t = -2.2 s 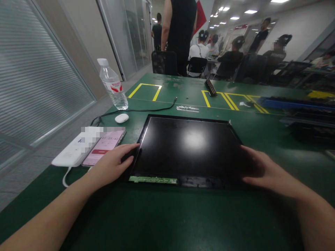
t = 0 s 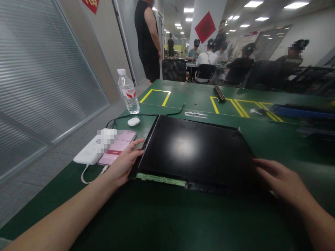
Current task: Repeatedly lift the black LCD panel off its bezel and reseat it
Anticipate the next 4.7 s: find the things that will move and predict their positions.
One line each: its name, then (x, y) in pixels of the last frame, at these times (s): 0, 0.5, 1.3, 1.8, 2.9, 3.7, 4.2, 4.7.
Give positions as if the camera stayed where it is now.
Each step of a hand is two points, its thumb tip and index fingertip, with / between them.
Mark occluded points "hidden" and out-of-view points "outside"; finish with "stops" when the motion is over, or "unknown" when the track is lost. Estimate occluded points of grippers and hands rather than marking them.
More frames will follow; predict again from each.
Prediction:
black LCD panel: (198, 149) (197, 149) (197, 150) (198, 150) (216, 149) (246, 153) hidden hidden
left hand: (146, 152)/(145, 140) (150, 152)/(151, 145) (146, 156)/(150, 138) (147, 158)/(147, 139) (137, 149)/(145, 133) (152, 164)/(154, 144) (156, 188)/(163, 159) (150, 188)/(162, 160)
right hand: (257, 166)/(253, 162) (257, 165)/(251, 161) (257, 164)/(253, 157) (259, 161)/(253, 159) (310, 162)/(277, 149) (309, 177)/(307, 168) unknown

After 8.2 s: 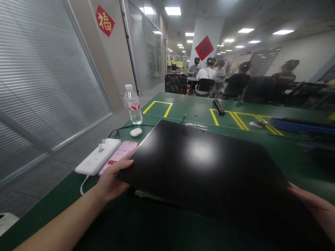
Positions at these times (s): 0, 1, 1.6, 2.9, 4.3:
black LCD panel: (209, 174) (195, 154) (202, 150) (214, 154) (212, 162)
left hand: (136, 158)/(149, 142) (142, 162)/(144, 140) (148, 166)/(147, 144) (148, 172)/(148, 155) (149, 173)/(150, 155)
right hand: (285, 190)/(276, 180) (270, 179)/(272, 161) (270, 179)/(283, 163) (275, 181)/(283, 169) unknown

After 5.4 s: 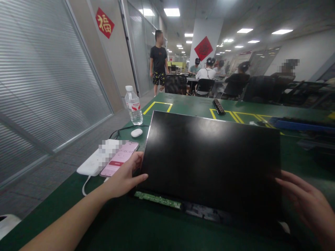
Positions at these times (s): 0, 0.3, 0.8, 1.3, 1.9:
black LCD panel: (210, 163) (209, 166) (206, 168) (205, 168) (201, 164)
right hand: (274, 180)/(275, 171) (270, 179)/(271, 172) (268, 178)/(268, 171) (271, 178)/(271, 170) (276, 178)/(276, 168)

